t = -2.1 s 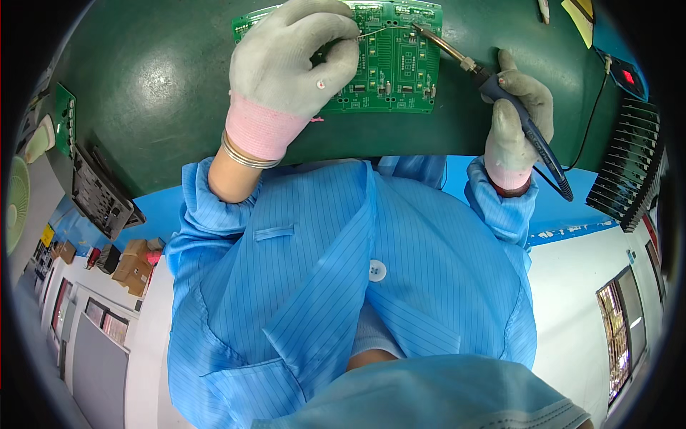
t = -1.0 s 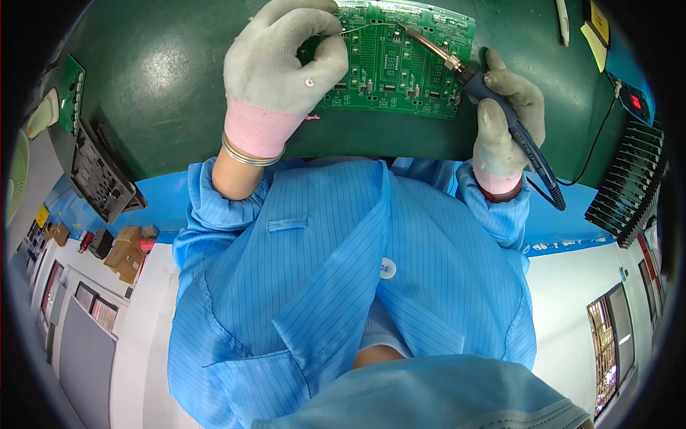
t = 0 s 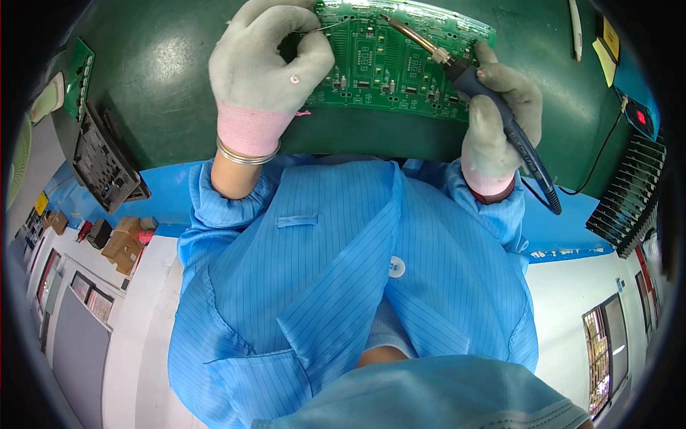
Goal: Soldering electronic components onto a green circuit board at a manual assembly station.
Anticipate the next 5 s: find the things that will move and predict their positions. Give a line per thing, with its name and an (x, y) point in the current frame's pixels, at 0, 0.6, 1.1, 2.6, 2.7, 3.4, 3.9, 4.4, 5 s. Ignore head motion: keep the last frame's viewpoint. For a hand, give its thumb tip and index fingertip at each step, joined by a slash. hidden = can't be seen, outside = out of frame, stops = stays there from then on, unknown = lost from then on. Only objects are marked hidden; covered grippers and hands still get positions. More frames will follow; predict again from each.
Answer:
green circuit board panel: (394, 55) (389, 52) (389, 52) (389, 52) (389, 52) (393, 98) (322, 42) (204, 51) (197, 62)
soldering iron with dark blue handle: (469, 83) (451, 75) (440, 71) (533, 99) (552, 101) (511, 76) (529, 67) (445, 195) (439, 185)
thin silver solder wire: (332, 26) (335, 26) (283, 24) (245, 63) (219, 54) hidden hidden hidden hidden
left hand: (308, 35)/(313, 25) (314, 36)/(316, 24) (270, 35)/(270, 26) (230, 70)/(230, 64) (223, 56)/(222, 29) (320, 92)/(337, 37) (302, 117)/(349, 47) (286, 84)/(316, 71) (289, 96)/(315, 91)
right hand: (475, 98)/(489, 70) (450, 88)/(467, 62) (443, 85)/(459, 58) (537, 120)/(545, 92) (548, 122)/(561, 98) (474, 76)/(529, 50) (468, 79)/(545, 36) (426, 250)/(448, 196) (444, 240)/(447, 166)

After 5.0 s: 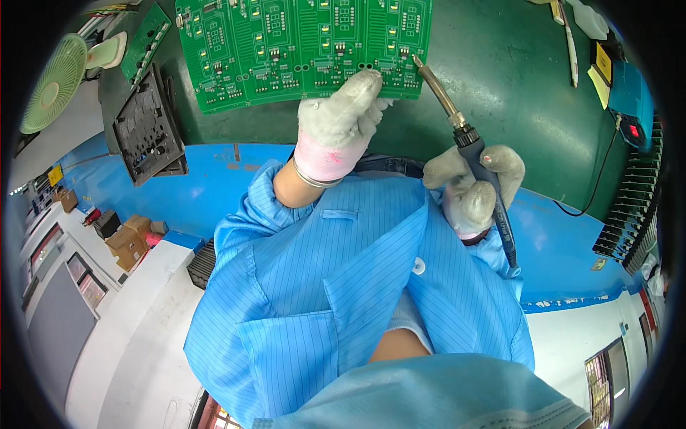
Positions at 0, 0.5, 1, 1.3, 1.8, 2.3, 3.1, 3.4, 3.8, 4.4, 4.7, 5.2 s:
green circuit board panel: (300, 41) (308, 37) (344, 30) (324, 27) (319, 35) (316, 37) (353, 44) (371, 41) (371, 43) (363, 36) (417, 71) (430, 81)
soldering iron with dark blue handle: (474, 157) (485, 163) (622, 86) (565, 102) (490, 137) (487, 141) (438, 158) (404, 158) (382, 147) (420, 167) (581, 89) (571, 100)
left hand: (367, 83)/(383, 87) (383, 85)/(383, 73) (386, 75)/(399, 51) (379, 62)/(389, 46) (385, 66)/(399, 54) (380, 71)/(398, 57) (426, 106)/(427, 103) (438, 99)/(439, 98) (436, 99)/(437, 110) (433, 95)/(433, 86) (364, 133)/(391, 110) (307, 101)/(335, 19)
right hand: (480, 198)/(479, 146) (474, 206)/(490, 160) unknown

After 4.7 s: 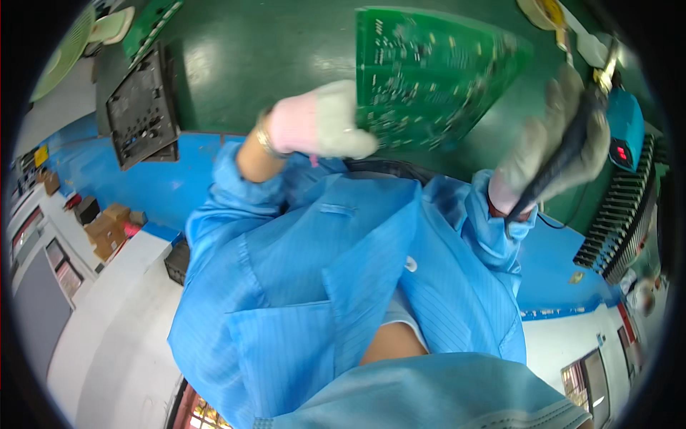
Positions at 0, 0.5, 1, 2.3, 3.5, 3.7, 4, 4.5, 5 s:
green circuit board panel: (429, 80) (447, 92) (435, 81) (427, 78) (425, 78) (426, 78) (435, 82) (433, 98) (426, 85)
soldering iron with dark blue handle: (583, 118) (570, 125) (566, 141) (560, 143) (560, 139) (558, 136) (563, 137) (554, 132) (545, 116)
left hand: (371, 133)/(399, 114) (324, 95)/(360, 19) (335, 91)/(356, 48) (323, 103)/(350, 50) (303, 44)/(322, 51) (307, 45)/(338, 45) (335, 79)/(349, 55) (351, 84)/(359, 52) (347, 71)/(361, 50)
right hand: (523, 124)/(593, 112) (546, 129)/(578, 120) (530, 145)/(585, 147) (519, 144)/(583, 146) (517, 144)/(577, 140) (517, 142)/(574, 138) (523, 141)/(576, 138) (502, 147)/(568, 131) (501, 123)/(553, 117)

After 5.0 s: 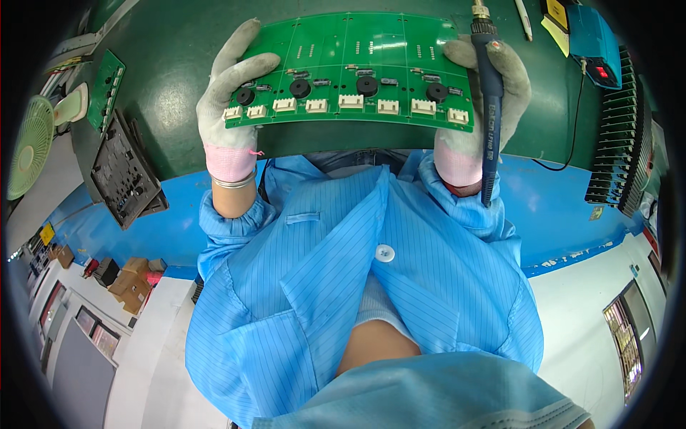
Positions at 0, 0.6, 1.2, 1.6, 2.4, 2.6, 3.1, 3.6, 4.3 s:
green circuit board panel: (345, 70) (341, 68) (322, 74) (317, 75) (311, 82) (310, 79) (323, 73) (348, 62) (626, 90)
soldering iron with dark blue handle: (486, 51) (488, 47) (487, 47) (495, 50) (494, 54) (490, 51) (491, 49) (493, 44) (628, 176)
left hand: (272, 86)/(277, 62) (270, 86)/(275, 60) (268, 99)/(280, 73) (260, 104)/(266, 76) (267, 98)/(276, 85) (267, 92)/(280, 78) (256, 102)/(266, 82) (251, 97)/(246, 73) (414, 71)/(455, 40)
right hand: (439, 78)/(497, 49) (452, 71)/(500, 39) (467, 77)/(504, 41) (480, 74)/(509, 47) (466, 80)/(511, 45) (476, 84)/(505, 44) (467, 94)/(508, 47) (468, 91)/(503, 43) (620, 143)/(623, 117)

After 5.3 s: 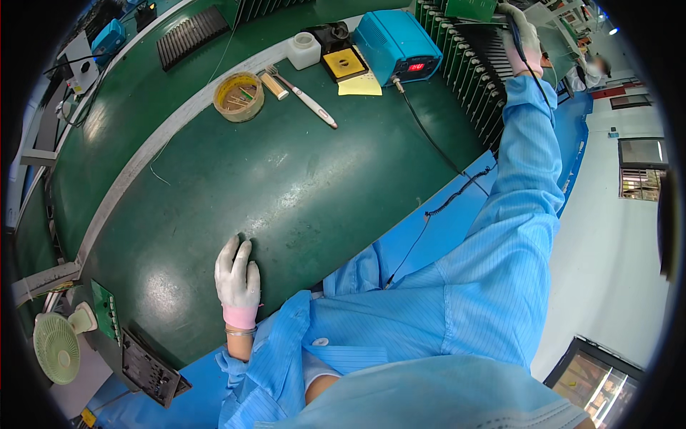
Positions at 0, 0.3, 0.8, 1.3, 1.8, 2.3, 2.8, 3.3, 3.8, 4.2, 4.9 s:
green circuit board panel: (472, 9) (470, 10) outside outside outside outside hidden hidden hidden hidden hidden
soldering iron with dark blue handle: (514, 32) (509, 25) (496, 12) (497, 21) (408, 166) (404, 164) (316, 174) (299, 199) (283, 234) (300, 222) (326, 211)
thin silver solder wire: (160, 177) (160, 177) (160, 177) hidden hidden hidden hidden hidden (275, 253) (274, 246) (260, 222)
green circuit board panel: hidden hidden hidden hidden (236, 4) (203, 13) (254, 230) (261, 232) (255, 242) stops
right hand: (508, 26)/(504, 7) (504, 22)/outside outside (497, 17)/(502, 4) (393, 182)/(407, 162) (393, 180)/(403, 161) (305, 212)/(325, 155) (291, 221)/(290, 192) (272, 261)/(274, 238) (291, 242)/(290, 229) (334, 221)/(329, 193)

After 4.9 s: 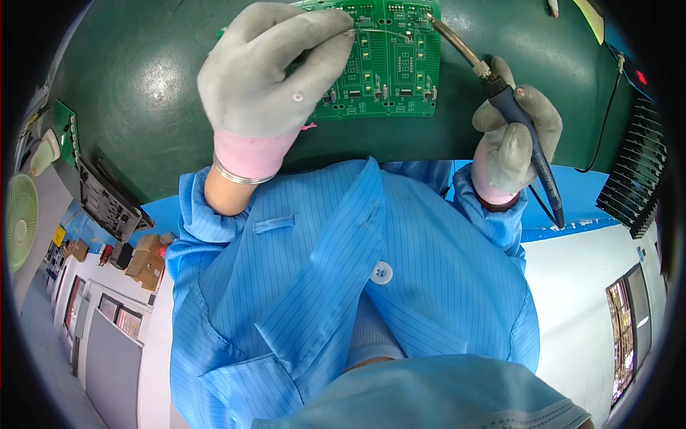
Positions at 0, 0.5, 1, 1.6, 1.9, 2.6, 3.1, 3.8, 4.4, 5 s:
soldering iron with dark blue handle: (506, 102) (485, 99) (480, 98) (496, 106) (432, 93) (430, 89) (433, 91) (377, 80) (379, 82) (318, 83)
thin silver solder wire: (375, 31) (374, 24) (375, 24) (347, 20) (304, 37) (316, 31) (315, 32) (267, 44) (230, 55) (228, 59)
left hand: (339, 44)/(346, 25) (356, 36)/(358, 17) (357, 37)/(356, 18) (326, 36)/(328, 20) (288, 49)/(284, 34) (297, 48)/(293, 32) (295, 50)/(292, 36) (254, 61)/(249, 49) (218, 70)/(213, 61) (217, 75)/(215, 65)
right hand: (517, 133)/(522, 84) (499, 127)/(501, 87) (493, 123)/(497, 85) (508, 134)/(510, 92) (438, 113)/(454, 72) (437, 110)/(447, 72) (442, 115)/(454, 74) (383, 85)/(389, 62) (389, 118)/(398, 63) (326, 91)/(320, 71)

